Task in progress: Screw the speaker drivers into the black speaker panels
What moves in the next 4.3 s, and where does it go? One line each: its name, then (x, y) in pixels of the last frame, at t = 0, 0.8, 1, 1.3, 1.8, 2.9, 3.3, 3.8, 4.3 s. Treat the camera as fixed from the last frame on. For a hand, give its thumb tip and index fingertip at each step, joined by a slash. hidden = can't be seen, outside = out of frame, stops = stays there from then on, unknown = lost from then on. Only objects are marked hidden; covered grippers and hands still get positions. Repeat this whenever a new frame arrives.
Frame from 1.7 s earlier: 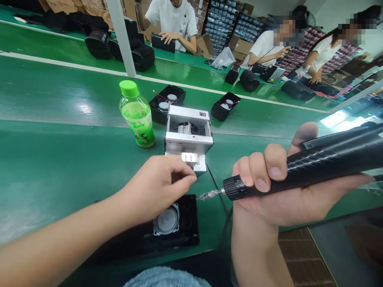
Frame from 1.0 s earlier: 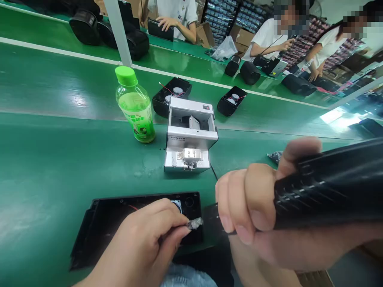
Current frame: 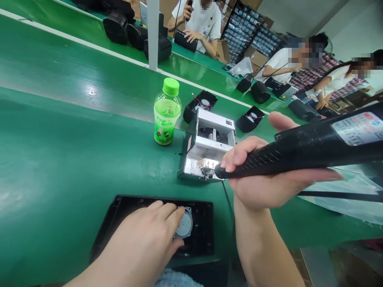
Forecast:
black electric screwdriver: (302, 148) (308, 133) (314, 182) (299, 220) (264, 199) (288, 218) (304, 194) (290, 147) hidden
right hand: outside/(268, 112) (341, 166)/(253, 117) outside/(297, 133) outside/(317, 171) (331, 217)/(255, 167) (281, 254)/(230, 185) unknown

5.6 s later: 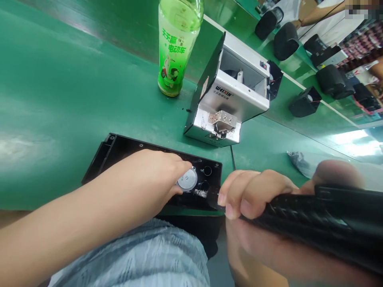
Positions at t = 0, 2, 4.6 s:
left hand: (176, 188)/(188, 175) (176, 189)/(185, 177) (175, 211)/(189, 194)

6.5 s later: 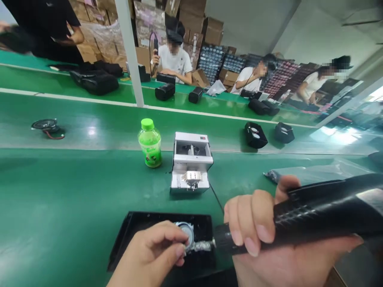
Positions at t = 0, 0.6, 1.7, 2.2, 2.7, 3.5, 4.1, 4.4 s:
black electric screwdriver: (305, 218) (264, 218) (210, 211) (183, 209) (172, 207) (193, 181) (207, 162) (210, 161)
right hand: outside/(291, 179) (337, 212)/(275, 176) (244, 218)/(200, 183) (199, 198)/(179, 184) (191, 208)/(163, 194) unknown

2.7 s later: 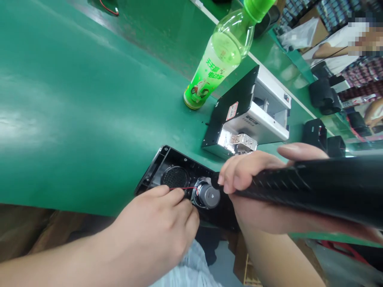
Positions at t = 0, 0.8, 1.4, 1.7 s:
black electric screwdriver: (302, 185) outside outside outside
left hand: (188, 214)/(193, 214) (177, 214)/(192, 201) (161, 194)/(173, 165) (162, 193)/(172, 166)

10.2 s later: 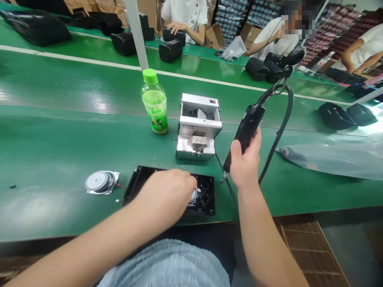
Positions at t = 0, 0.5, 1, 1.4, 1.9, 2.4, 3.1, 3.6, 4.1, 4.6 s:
black electric screwdriver: (245, 136) (231, 134) (231, 134) (231, 134) (231, 134) (231, 134) (231, 134) (231, 134) (231, 134) (235, 135)
silver speaker driver with red wire: (101, 182) (101, 184) (128, 190) (161, 191) (161, 190) (162, 190) (161, 191) (161, 191) (162, 191) (159, 188)
left hand: (187, 189)/(186, 198) (109, 188)/(122, 167) (126, 201)/(138, 182) (147, 196)/(164, 187) (147, 193)/(164, 186) (146, 192)/(163, 183) (150, 195)/(166, 183) (150, 193)/(166, 185) (150, 197)/(166, 186) (146, 207)/(147, 163)
right hand: (236, 143)/(252, 127) (191, 195)/(188, 179) (175, 191)/(174, 196) (188, 193)/(186, 195) (188, 193)/(186, 194) (189, 190)/(186, 194) (189, 189)/(187, 194) (188, 191)/(186, 194) (199, 187)/(200, 173) (233, 134)/(229, 132)

